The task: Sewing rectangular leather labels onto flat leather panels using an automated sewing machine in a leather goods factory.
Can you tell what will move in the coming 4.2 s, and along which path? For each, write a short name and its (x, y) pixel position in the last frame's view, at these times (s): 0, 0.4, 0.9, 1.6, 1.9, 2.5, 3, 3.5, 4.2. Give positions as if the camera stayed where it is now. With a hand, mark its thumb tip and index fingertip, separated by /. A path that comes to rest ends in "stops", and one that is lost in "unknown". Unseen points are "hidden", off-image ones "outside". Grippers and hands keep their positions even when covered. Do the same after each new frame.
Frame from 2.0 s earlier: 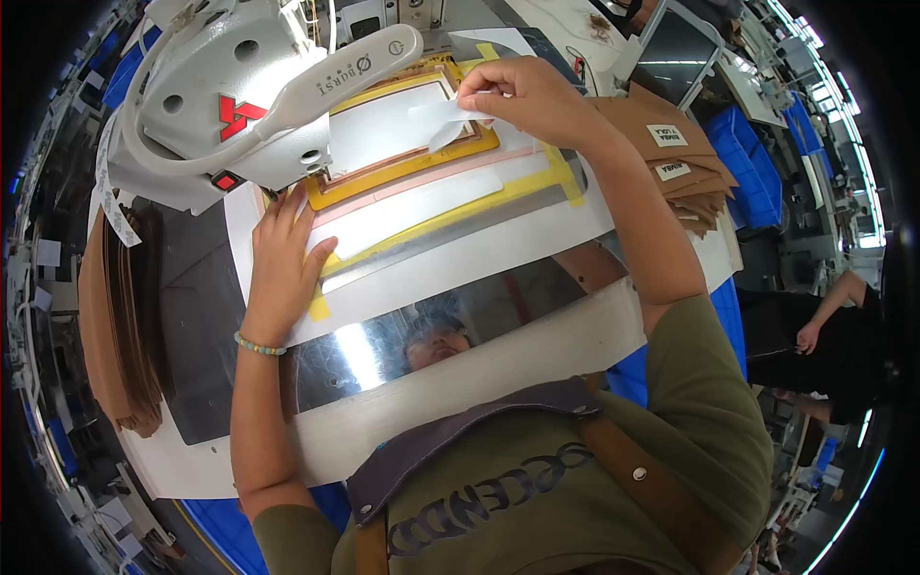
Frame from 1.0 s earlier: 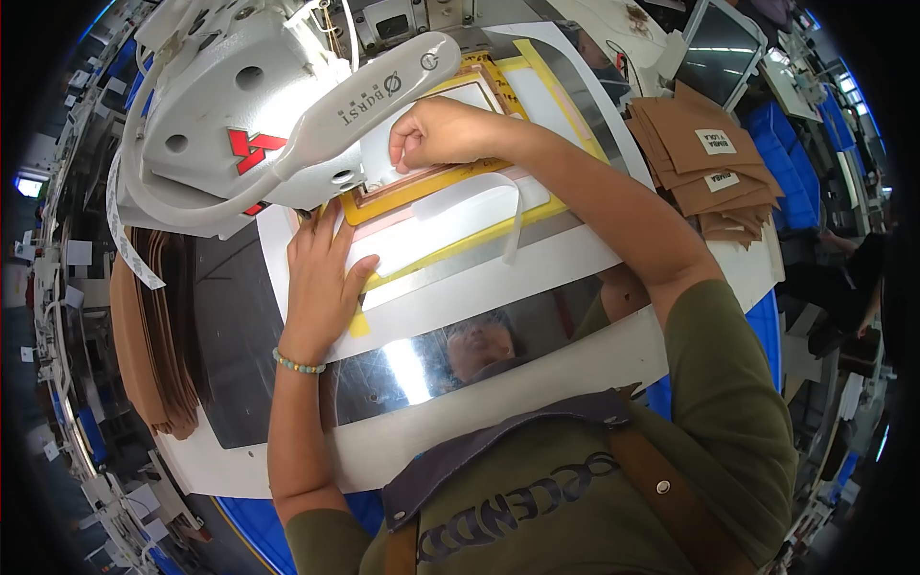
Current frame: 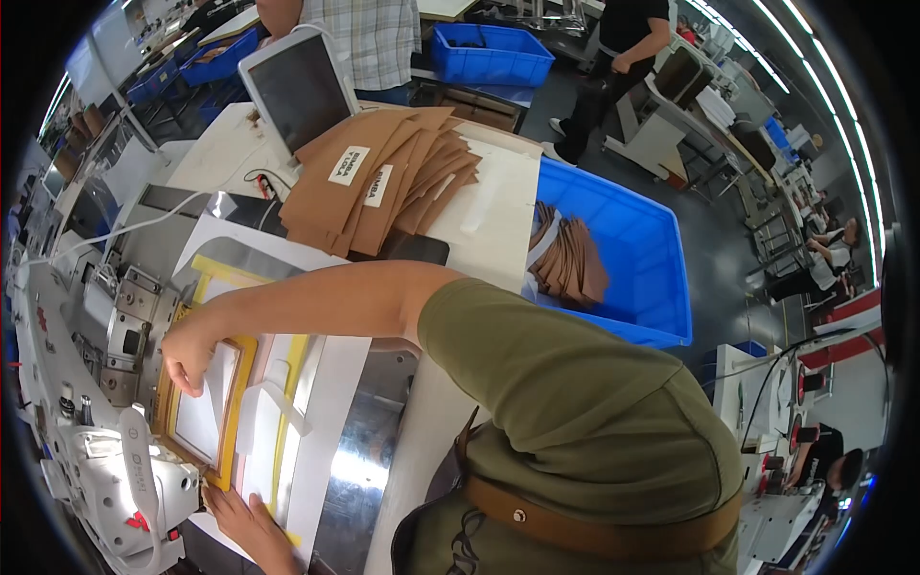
white backing paper sheet: (203, 400) (203, 398) (211, 395) (212, 391) (213, 392) (214, 391) (216, 389) (208, 420) (204, 395)
long white paper strip: (259, 398) (259, 398) (259, 398) (259, 398) (259, 398) (259, 398) (259, 398) (259, 398) (280, 464)
right hand: (203, 394)/(198, 396) (220, 365)/(218, 372) (214, 351)/(213, 352) (238, 343)/(241, 347) (240, 342)/(242, 347) (220, 338)/(224, 344) (206, 352)/(214, 356) (205, 427)/(201, 425) (287, 439)/(282, 440)

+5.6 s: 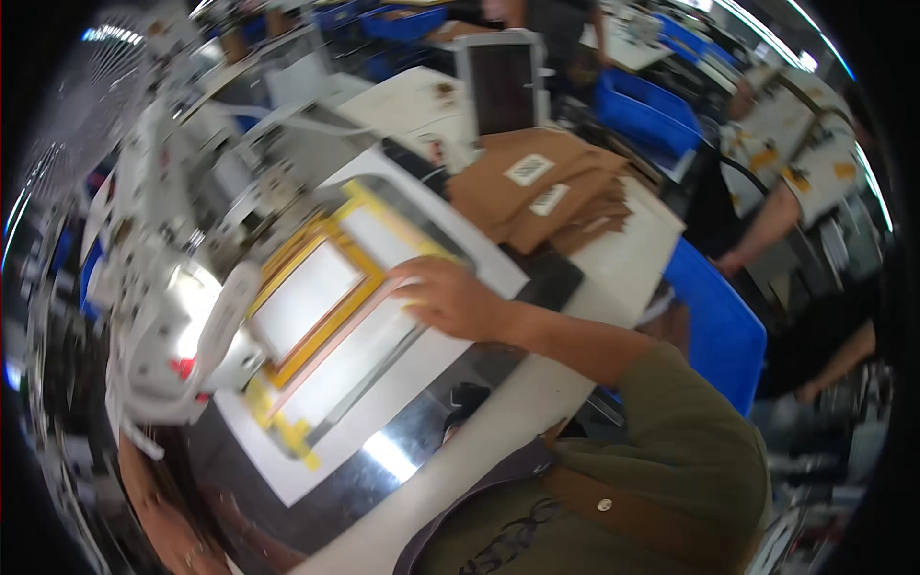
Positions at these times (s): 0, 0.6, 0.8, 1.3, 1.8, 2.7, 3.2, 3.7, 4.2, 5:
brown leather panel: hidden hidden hidden hidden hidden hidden hidden (228, 464) (225, 459) (253, 393)
left hand: (161, 494)/(149, 490) (151, 401)/(136, 389) (152, 392)/(138, 378) (165, 385)/(153, 369) (193, 388)/(182, 372) (237, 368)/(227, 350) (241, 403)/(233, 385) (252, 488)/(243, 461) (253, 534)/(241, 529) (235, 472)/(227, 454)
right hand: (413, 313)/(398, 297) (726, 491)/(684, 523) (755, 532)/outside (543, 471)/(447, 492) (386, 350)/(376, 359) (377, 358)/(382, 362) (374, 359)/(387, 357) (387, 418)/(397, 405) (307, 428)/(296, 428) (342, 351)/(336, 351)

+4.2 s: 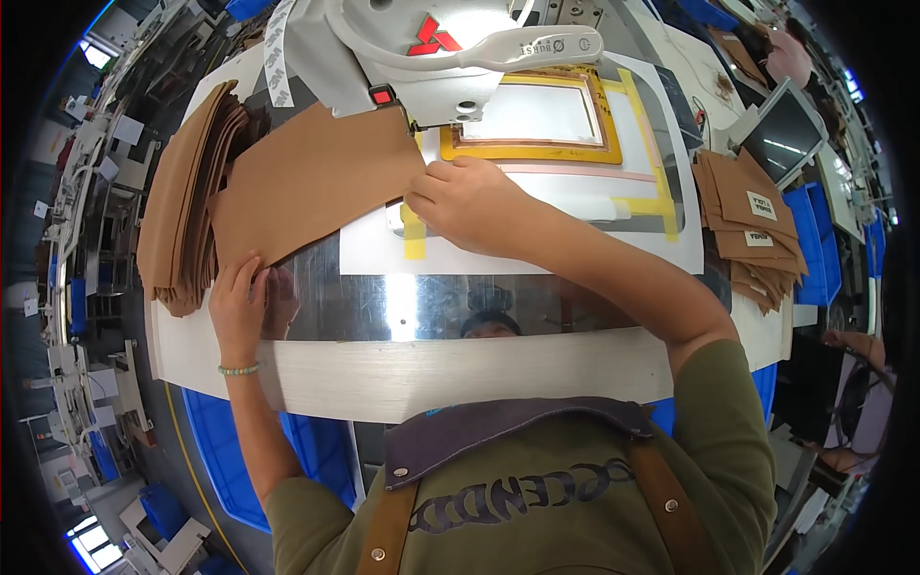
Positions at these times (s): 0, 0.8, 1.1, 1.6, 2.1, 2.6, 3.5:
brown leather panel: (313, 180) (412, 143) (525, 115) stops
left hand: (262, 273)/(255, 259) (306, 201)/(316, 178) (392, 169)/(412, 148) (408, 198)/(417, 153) (412, 199)/(423, 153) (402, 198)/(411, 162) (405, 199)/(413, 164)
right hand: (434, 215)/(424, 207) (536, 183)/(534, 178) (633, 181)/(634, 182) (627, 200)/(641, 164) (627, 202)/(642, 167) (629, 199)/(634, 165) (639, 201)/(645, 171)

